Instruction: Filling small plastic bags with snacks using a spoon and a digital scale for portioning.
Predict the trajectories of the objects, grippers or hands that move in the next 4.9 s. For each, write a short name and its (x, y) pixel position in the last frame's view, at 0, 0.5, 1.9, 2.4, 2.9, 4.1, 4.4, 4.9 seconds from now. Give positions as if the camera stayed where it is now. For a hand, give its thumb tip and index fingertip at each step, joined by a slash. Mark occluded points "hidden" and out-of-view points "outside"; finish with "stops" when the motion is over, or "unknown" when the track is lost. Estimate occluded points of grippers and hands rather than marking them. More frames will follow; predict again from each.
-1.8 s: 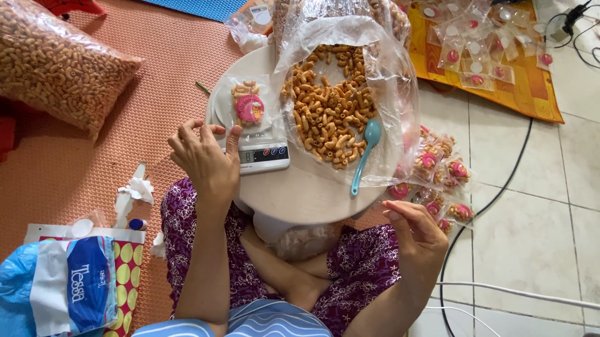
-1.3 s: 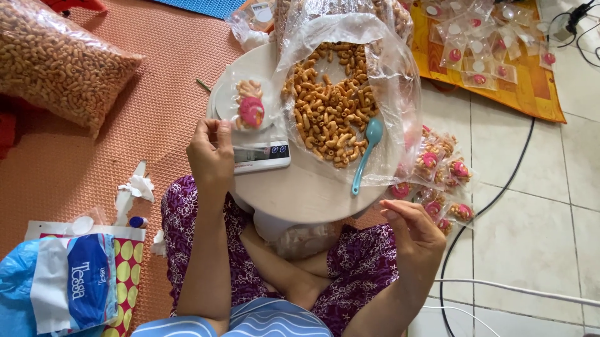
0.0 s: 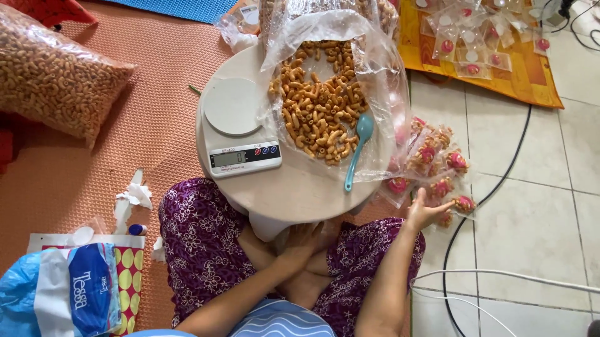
clear zip pouch with round sticker: hidden hidden (334, 165) (329, 172) (325, 174) (317, 173) (316, 173) (311, 173)
left hand: (316, 243)/(322, 222) (313, 254)/(321, 244) (310, 189)/(345, 173) (322, 194)/(333, 161) (324, 193)/(330, 161) (333, 204)/(328, 163) (332, 203)/(328, 163) (325, 197)/(317, 155)
right hand: (422, 190)/(454, 201) (417, 196)/(437, 192) (346, 212)/(346, 214) (334, 220)/(339, 213) (326, 229)/(339, 212) (337, 222)/(336, 206) (335, 221)/(337, 208) (335, 219)/(341, 225)

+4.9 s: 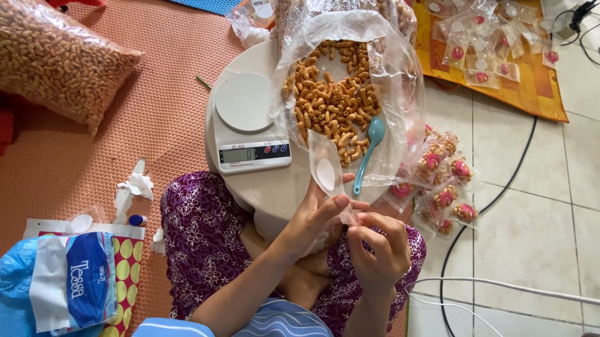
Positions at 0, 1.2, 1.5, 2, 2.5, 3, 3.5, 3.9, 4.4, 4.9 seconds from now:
clear zip pouch with round sticker: (327, 176) (324, 174) (324, 171) (324, 169) (336, 169) (331, 173) (345, 186) (338, 194) (374, 224) (348, 229)
left hand: (344, 202)/(333, 158) (341, 197)/(331, 154) (345, 198)/(334, 155) (348, 197)/(334, 144) (356, 205)/(340, 146) (334, 179)/(331, 139) (349, 192)/(353, 163) (356, 216)/(317, 143) (260, 195)/(314, 142) (355, 273)/(361, 190)
right hand: (349, 223)/(356, 230) (342, 216)/(353, 215) (349, 216)/(354, 212) (344, 216)/(348, 218) (342, 222)/(351, 229) (332, 218)/(345, 225) (332, 221)/(350, 206) (356, 236)/(364, 227) (417, 256)/(425, 233) (354, 255)/(383, 225)

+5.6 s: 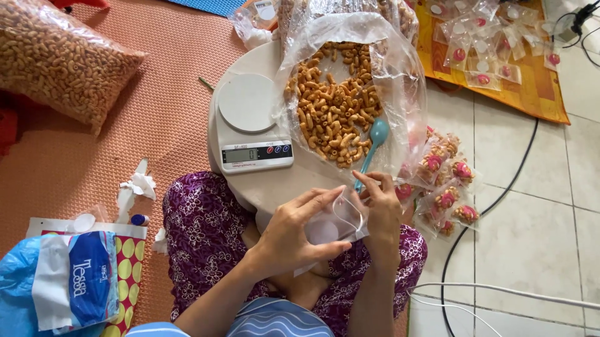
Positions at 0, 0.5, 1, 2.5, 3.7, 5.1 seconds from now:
clear zip pouch with round sticker: (330, 225) (317, 218) (314, 215) (325, 184) (326, 175) (331, 156)
blue plastic spoon: (372, 151) (380, 149) (383, 130) (376, 140) (378, 137) (383, 123)
left hand: (349, 251)/(346, 188) (337, 239)/(330, 181) (336, 230)/(323, 169) (335, 197)/(320, 156) (341, 186)/(326, 143) (342, 170)/(324, 129)
right hand: (349, 192)/(353, 171) (377, 180)/(380, 161) (380, 138)/(385, 129) (383, 148)/(381, 141) (402, 140)/(404, 133) (423, 110)/(421, 98)

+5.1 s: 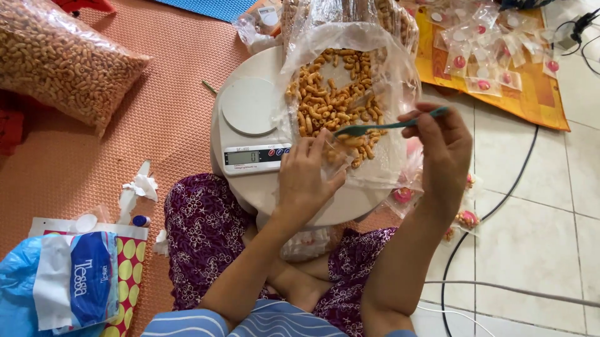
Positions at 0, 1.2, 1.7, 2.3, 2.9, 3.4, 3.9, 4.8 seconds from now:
clear zip pouch with round sticker: (333, 159) (330, 164) (329, 164) (331, 156) (334, 148) (335, 148) (332, 147) (322, 141)
blue plastic spoon: (384, 126) (379, 114) (414, 150) (394, 143) (387, 136) (398, 128) (410, 126) (411, 152)
left hand: (343, 173)/(326, 132) (339, 179)/(321, 135) (339, 178)/(322, 136) (341, 171)/(324, 130) (342, 159)/(326, 123) (342, 160)/(327, 125) (342, 158)/(323, 118) (343, 142)/(306, 101)
right hand: (424, 114)/(421, 103) (394, 123)/(396, 123) (426, 155)/(430, 147) (418, 148)/(422, 136) (414, 140)/(415, 131) (445, 124)/(450, 114) (454, 130)/(459, 115) (430, 159)/(434, 149)

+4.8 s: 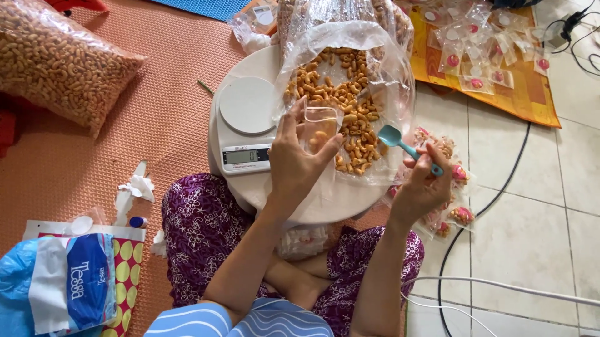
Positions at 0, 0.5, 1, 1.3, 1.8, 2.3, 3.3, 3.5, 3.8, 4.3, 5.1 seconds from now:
clear zip pouch with round sticker: (321, 139) (327, 149) (332, 153) (335, 152) (335, 145) (337, 133) (350, 89) (341, 84) (337, 127) (330, 173) (333, 162)
blue plastic spoon: (408, 149) (387, 141) (388, 129) (389, 126) (388, 120) (416, 139) (419, 160) (406, 172) (384, 168) (393, 154) (404, 141)
left hand: (341, 139)/(304, 99) (345, 159)/(316, 116) (340, 162)/(320, 124) (341, 164)/(323, 124) (344, 158)/(321, 118) (348, 141)/(328, 103) (374, 92)/(331, 57) (361, 87)/(318, 50) (354, 132)/(313, 81) (336, 189)/(330, 138) (338, 174)/(326, 127)
right hand: (427, 155)/(431, 145) (413, 145)/(413, 136) (432, 133)/(434, 124) (435, 117)/(443, 99) (432, 118)/(438, 97) (458, 147)/(463, 137) (434, 187)/(437, 175) (433, 190)/(436, 183) (406, 178)/(404, 171) (413, 166)/(415, 154) (449, 142)/(454, 130)

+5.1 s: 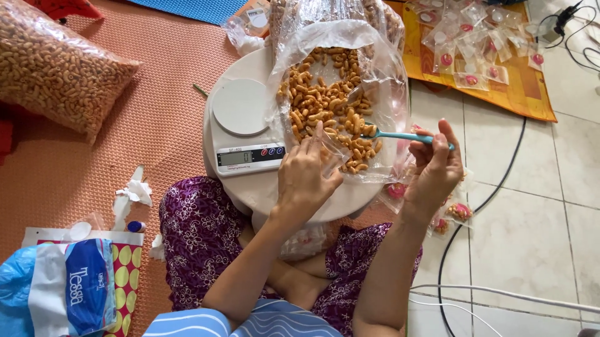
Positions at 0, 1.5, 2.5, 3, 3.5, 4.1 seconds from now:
clear zip pouch with round sticker: (329, 159) (337, 158) (318, 151) (341, 181) (338, 199) (349, 197)
blue plastic spoon: (398, 136) (374, 133) (366, 132) stops
left hand: (334, 171)/(321, 124) (351, 178)/(339, 127) (343, 163)/(304, 103) (353, 173)/(350, 134) (351, 169)/(347, 171) (357, 175)/(357, 145)
right hand: (442, 136)/(448, 124) (393, 113)/(390, 85) (368, 167)/(365, 162) (367, 168)/(367, 156) (368, 172)/(363, 165) (380, 176)/(373, 170)

